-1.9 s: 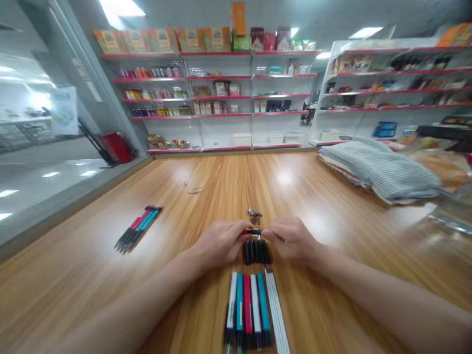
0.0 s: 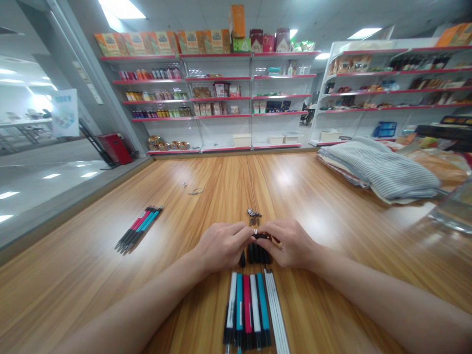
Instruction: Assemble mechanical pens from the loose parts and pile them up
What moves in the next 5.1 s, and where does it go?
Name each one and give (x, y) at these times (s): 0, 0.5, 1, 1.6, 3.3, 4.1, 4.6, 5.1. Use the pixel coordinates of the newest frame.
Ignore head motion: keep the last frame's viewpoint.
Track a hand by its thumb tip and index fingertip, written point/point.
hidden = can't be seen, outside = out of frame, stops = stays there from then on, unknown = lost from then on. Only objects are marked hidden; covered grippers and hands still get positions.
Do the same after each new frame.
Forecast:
left hand: (250, 240)/(248, 239) (251, 241)/(250, 238) (251, 241)/(250, 237) (251, 242)/(246, 242) (251, 234)/(250, 227) (251, 239)/(249, 235) (250, 240)/(243, 242) (247, 236)/(245, 238)
right hand: (261, 242)/(260, 237) (263, 240)/(264, 241) (263, 238)/(269, 245) (261, 242)/(265, 241) (287, 244)/(281, 242) (258, 236)/(268, 243) (257, 235)/(269, 243) (263, 229)/(273, 239)

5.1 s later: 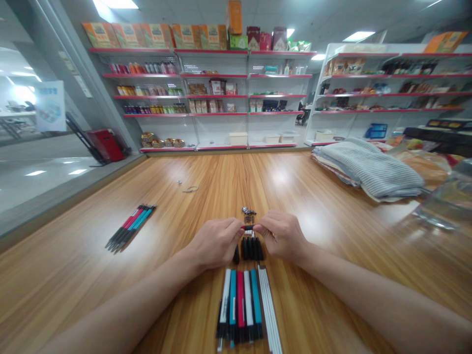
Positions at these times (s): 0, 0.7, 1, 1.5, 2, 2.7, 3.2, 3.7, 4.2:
red pen with black grip: (244, 227) (245, 224) (240, 213) (235, 219) (240, 221) (236, 206) (232, 210) stops
left hand: (242, 233)/(239, 236) (242, 232)/(242, 230) (228, 224)/(243, 214) (237, 223)/(240, 221) (242, 224)/(244, 215) (223, 204)/(220, 192) (212, 196)/(228, 207) (215, 197)/(218, 216) (215, 198)/(219, 214)
right hand: (257, 227)/(267, 236) (259, 221)/(271, 236) (264, 214)/(260, 214) (260, 222)/(254, 219) (254, 225)/(252, 227) (262, 216)/(259, 222) (256, 221)/(254, 225) stops

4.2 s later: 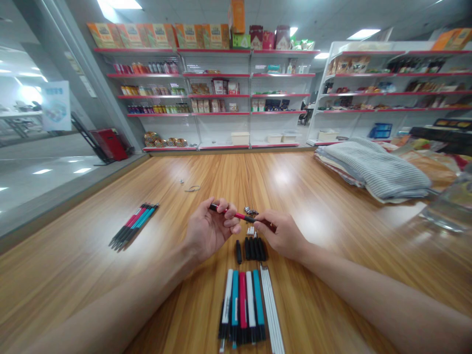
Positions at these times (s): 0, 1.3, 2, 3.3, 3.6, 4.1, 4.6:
red pen with black grip: (235, 213) (226, 209) (225, 210) (226, 212) (226, 214) (231, 213) (233, 212)
left hand: (217, 198)/(221, 214) (205, 197)/(210, 204) (203, 196)/(212, 204) (206, 197)/(215, 205) (205, 195)/(214, 203) (212, 198)/(218, 205) (215, 199)/(219, 204)
right hand: (257, 223)/(254, 225) (264, 217)/(261, 218) (272, 218)/(275, 220) (274, 226)/(271, 226) (268, 218)/(262, 220) (261, 221)/(259, 220) (259, 223)/(259, 222)

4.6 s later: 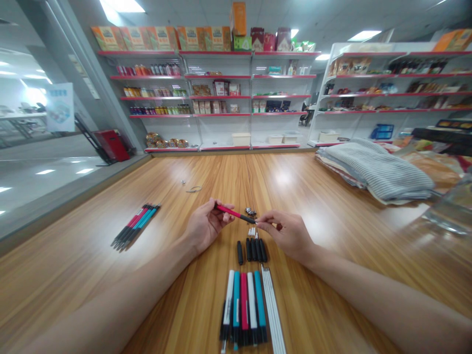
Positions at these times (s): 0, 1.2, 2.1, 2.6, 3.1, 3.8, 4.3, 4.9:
red pen with black grip: (234, 213) (239, 213) (241, 213) (241, 212) (240, 211) (241, 211) (241, 211) (247, 214)
left hand: (216, 200)/(221, 205) (227, 206)/(227, 210) (234, 212)/(232, 211) (232, 217)/(231, 208) (232, 217)/(232, 211) (231, 215)/(231, 209) (221, 204)/(229, 207) (229, 208)/(232, 209)
right hand: (261, 224)/(260, 223) (267, 217)/(265, 224) (266, 218)/(276, 233) (268, 217)/(278, 232) (269, 217)/(279, 231) (268, 219)/(278, 232) (266, 220)/(275, 230) (272, 216)/(285, 230)

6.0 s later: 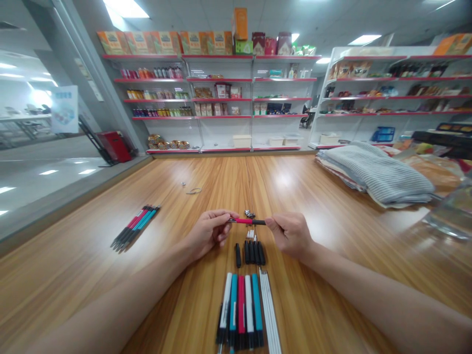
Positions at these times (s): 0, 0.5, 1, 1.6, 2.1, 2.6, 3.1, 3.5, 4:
red pen with black grip: (243, 221) (245, 218) (245, 222) (242, 225) (242, 225) (242, 217) (220, 236) (218, 237) (236, 233)
left hand: (231, 216)/(238, 216) (234, 217)/(241, 214) (239, 224)/(238, 233) (234, 215)/(232, 236) (239, 229)/(234, 237) (225, 209)/(232, 212) (223, 205)/(224, 201) (221, 204)/(222, 205) (233, 210)/(232, 206)
right hand: (268, 221)/(282, 236) (271, 208)/(284, 226) (273, 211)/(282, 232) (266, 221)/(269, 234) (267, 217)/(282, 234) (266, 219)/(280, 234) (261, 228)/(268, 246) (260, 230)/(268, 248) (251, 254)/(235, 250)

